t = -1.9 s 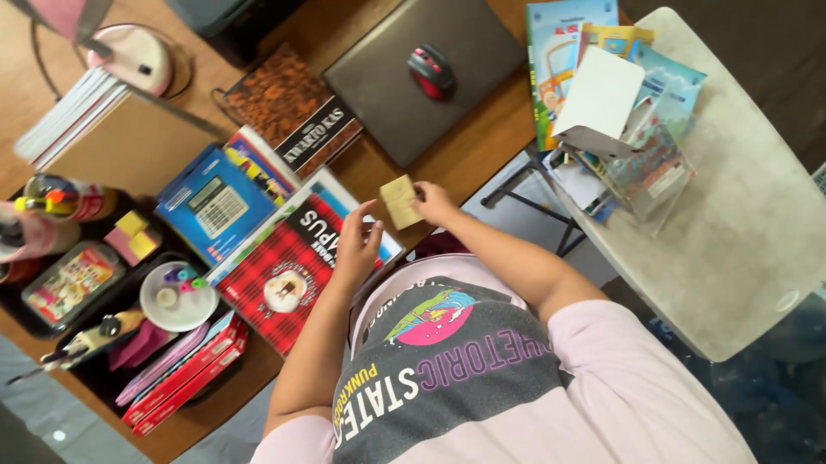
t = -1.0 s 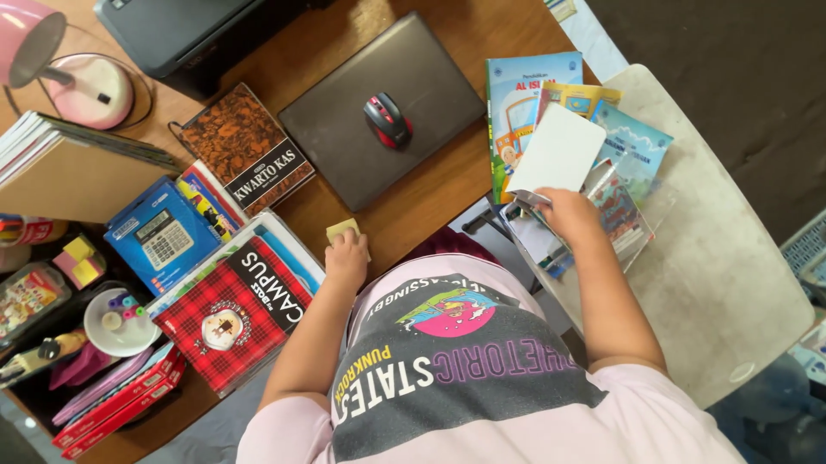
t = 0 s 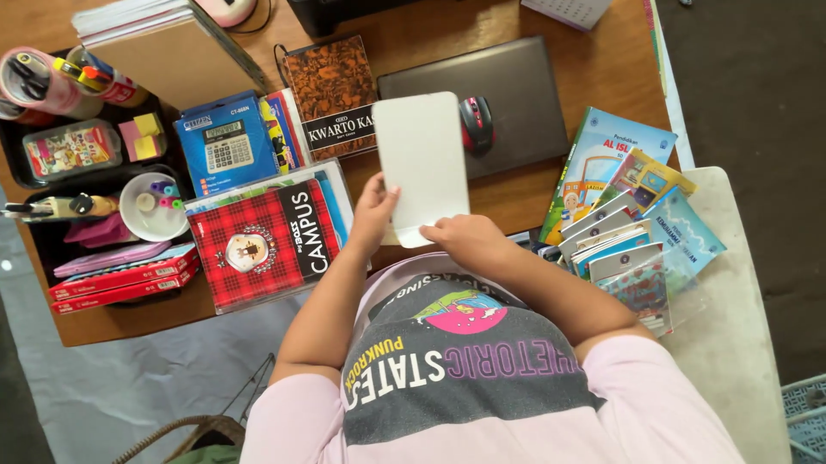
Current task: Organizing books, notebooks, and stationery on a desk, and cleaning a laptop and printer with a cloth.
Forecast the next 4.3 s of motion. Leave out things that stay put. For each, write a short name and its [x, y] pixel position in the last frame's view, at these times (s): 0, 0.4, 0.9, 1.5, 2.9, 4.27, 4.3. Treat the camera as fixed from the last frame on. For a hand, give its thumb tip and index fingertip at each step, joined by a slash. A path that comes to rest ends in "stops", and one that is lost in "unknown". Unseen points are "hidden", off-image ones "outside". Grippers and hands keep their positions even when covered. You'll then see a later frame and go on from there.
white metal bookend: [422, 168] [381, 161] [377, 125] [395, 119] [411, 121] stops
clear plastic sleeve: [639, 294] [639, 294] [639, 294] [639, 294] [660, 318] [683, 414] [683, 414]
left hand: [395, 188]/[391, 169] [353, 179]/[351, 166] [353, 146]/[347, 136] [373, 138]/[361, 127] [535, 165]/[551, 145] [578, 236]/[576, 214] [580, 237]/[578, 214]
right hand: [442, 237]/[429, 235] [464, 204]/[461, 181] [625, 226]/[632, 221] [627, 241]/[632, 234] [611, 285]/[657, 280] [638, 304]/[658, 328] [637, 303]/[659, 326]

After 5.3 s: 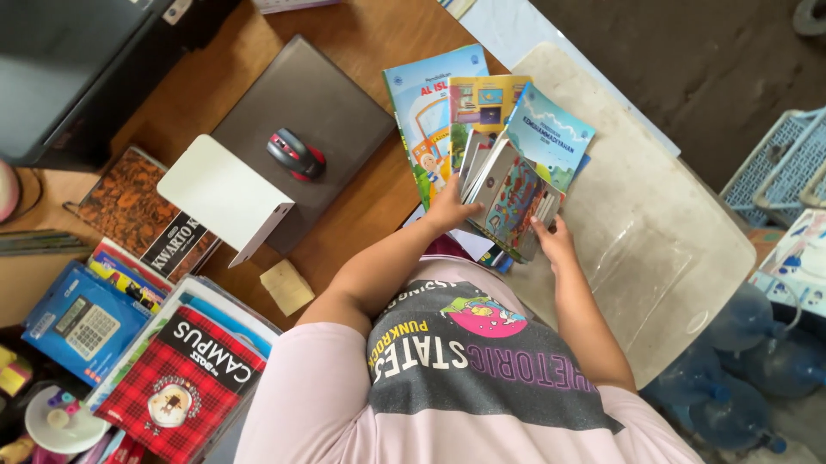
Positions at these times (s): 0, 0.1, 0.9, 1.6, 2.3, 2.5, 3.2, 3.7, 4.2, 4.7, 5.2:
stack of thin notebooks: [506, 193] [498, 193] [344, 210] [229, 251] [173, 201] [202, 185] [229, 186] [227, 183] [171, 230] [251, 323] [222, 373]
gray notebook with underwater cover: [516, 200] [507, 199] [348, 213] [223, 257] [165, 205] [196, 189] [224, 187] [223, 184] [165, 236] [250, 326] [222, 374]
left hand: [488, 206]/[468, 179] [478, 203]/[459, 169] [286, 269]/[275, 226] [223, 291]/[210, 291] [130, 236]/[121, 225] [185, 208]/[154, 208] [208, 208]/[179, 214] [204, 203]/[180, 211] [134, 265]/[100, 256] [223, 358]/[197, 356] [199, 410]/[163, 403]
right hand: [532, 214]/[556, 216] [531, 205]/[550, 209] [404, 185]/[394, 183] [275, 252]/[281, 230] [212, 202]/[215, 179] [231, 189]/[232, 165] [244, 204]/[261, 170] [247, 187]/[256, 160] [195, 244]/[185, 206] [257, 327]/[257, 299] [233, 372]/[229, 338]

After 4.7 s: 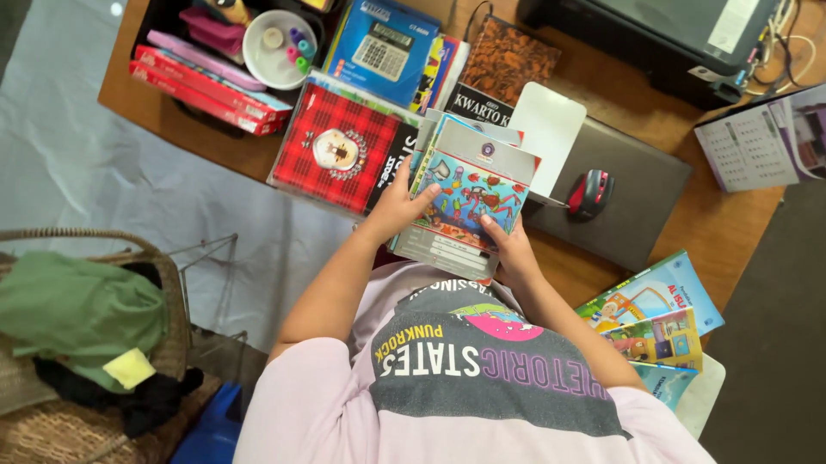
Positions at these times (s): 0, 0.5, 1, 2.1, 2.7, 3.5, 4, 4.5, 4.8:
white metal bookend: [549, 139] [549, 139] [549, 139] [549, 139] [549, 139] [525, 78] [511, 77] stops
stack of thin notebooks: [466, 196] [401, 179] [367, 165] [356, 159] stops
gray notebook with underwater cover: [469, 198] [402, 179] [368, 165] [358, 160] stops
dark gray laptop: [604, 191] [604, 191] [604, 191] [604, 191] [604, 191] [604, 191] [604, 191] [597, 182] [589, 182]
left hand: [443, 186]/[416, 154] [374, 173]/[356, 131] [344, 153]/[326, 116] [336, 148]/[315, 107] [484, 201]/[514, 174] [476, 120]/[484, 118] [497, 192]/[495, 175] [510, 178]/[494, 164] [509, 179]/[494, 162]
right hand: [482, 211]/[494, 197] [418, 194]/[436, 176] [378, 177]/[409, 168] [567, 250]/[576, 250] [592, 238]/[599, 231] [629, 256]/[642, 245] [644, 253]/[650, 244] [656, 250]/[658, 251] [652, 227]/[647, 234]

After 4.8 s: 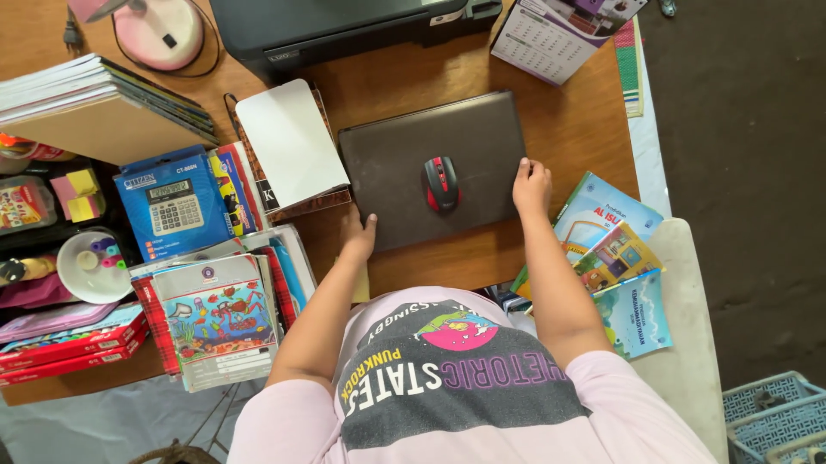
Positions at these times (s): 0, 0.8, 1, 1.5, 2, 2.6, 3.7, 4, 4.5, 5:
yellow sticky note pad: [361, 286] [361, 286] [361, 286] [361, 286] [361, 286] [361, 286] [361, 286] [361, 286] [361, 286] [350, 274]
white metal bookend: [292, 144] [292, 144] [292, 144] [292, 144] [286, 144] [308, 173] [334, 193] [347, 205] [339, 223] [334, 221]
dark gray laptop: [435, 171] [469, 165] [477, 161] [482, 160] stops
left hand: [372, 215]/[353, 205] [406, 209]/[390, 190] [411, 204]/[394, 186] [415, 203]/[396, 186] [329, 206]/[319, 173] [314, 241]/[321, 239] [344, 264]/[346, 262] [356, 273]/[358, 269] [366, 281]/[371, 268] [362, 290]/[366, 284]
right hand: [525, 159]/[529, 163] [558, 157]/[563, 160] [563, 157]/[567, 159] [567, 150]/[570, 153] [471, 166]/[465, 161] [381, 203]/[382, 168] [372, 172]/[364, 176] [374, 198]/[374, 195] [366, 201]/[365, 201] [363, 198]/[363, 201]

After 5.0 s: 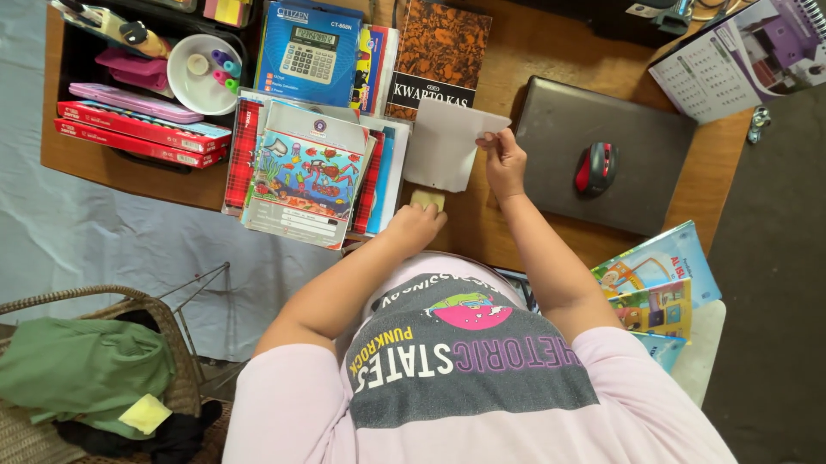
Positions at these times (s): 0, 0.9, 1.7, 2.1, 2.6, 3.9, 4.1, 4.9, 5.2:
yellow sticky note pad: [427, 202] [409, 235] [188, 195] [225, 182] [212, 193] stops
white metal bookend: [448, 144] [421, 162] stops
stack of thin notebooks: [307, 174] [307, 174] [307, 174] [307, 174] [303, 177] [291, 185] stops
gray notebook with underwater cover: [307, 174] [307, 174] [307, 174] [307, 174] [306, 175] [453, 196] [464, 191] [460, 143] [462, 142]
left hand: [427, 224]/[435, 220] [392, 230]/[407, 211] [192, 210]/[173, 202] [236, 209]/[238, 193] [280, 197]/[254, 163] [418, 253]/[441, 236] [408, 226]/[424, 196] [285, 191]/[285, 168] [279, 195]/[249, 164]
right hand: [490, 135]/[489, 137] [465, 177]/[464, 177] [313, 228]/[311, 214] [335, 229]/[333, 219] [334, 208]/[365, 188] [450, 231]/[454, 225] [467, 212]/[472, 206] [482, 149]/[497, 145] [484, 151]/[499, 148]

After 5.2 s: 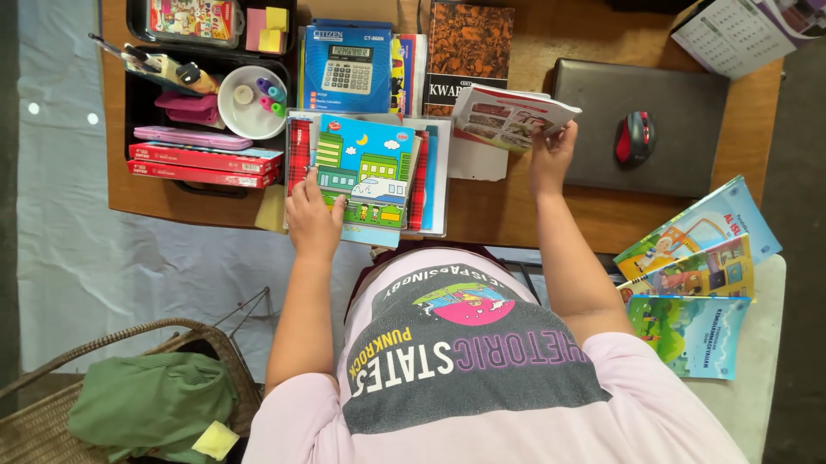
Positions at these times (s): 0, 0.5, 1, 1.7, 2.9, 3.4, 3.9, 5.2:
gray notebook with underwater cover: [514, 119] [505, 117] [505, 119] [508, 120] [507, 112] [507, 112] [507, 112] [519, 100]
blue notebook with train cover: [363, 180] [361, 178] [363, 182] [417, 180] [531, 196] [508, 166] [511, 140] [514, 123]
left hand: [340, 198]/[312, 171] [341, 198]/[308, 171] [329, 194]/[315, 176] [375, 191]/[368, 164] [493, 225]/[509, 194] [475, 164]/[467, 142] [466, 133]/[460, 119] [475, 124]/[466, 116]
right hand: [534, 125]/[549, 120] [526, 121]/[554, 107] [530, 119]/[549, 106] [529, 125]/[559, 112] [537, 211]/[539, 199] [543, 189]/[542, 177] [543, 144]/[561, 134] [530, 129]/[542, 108]

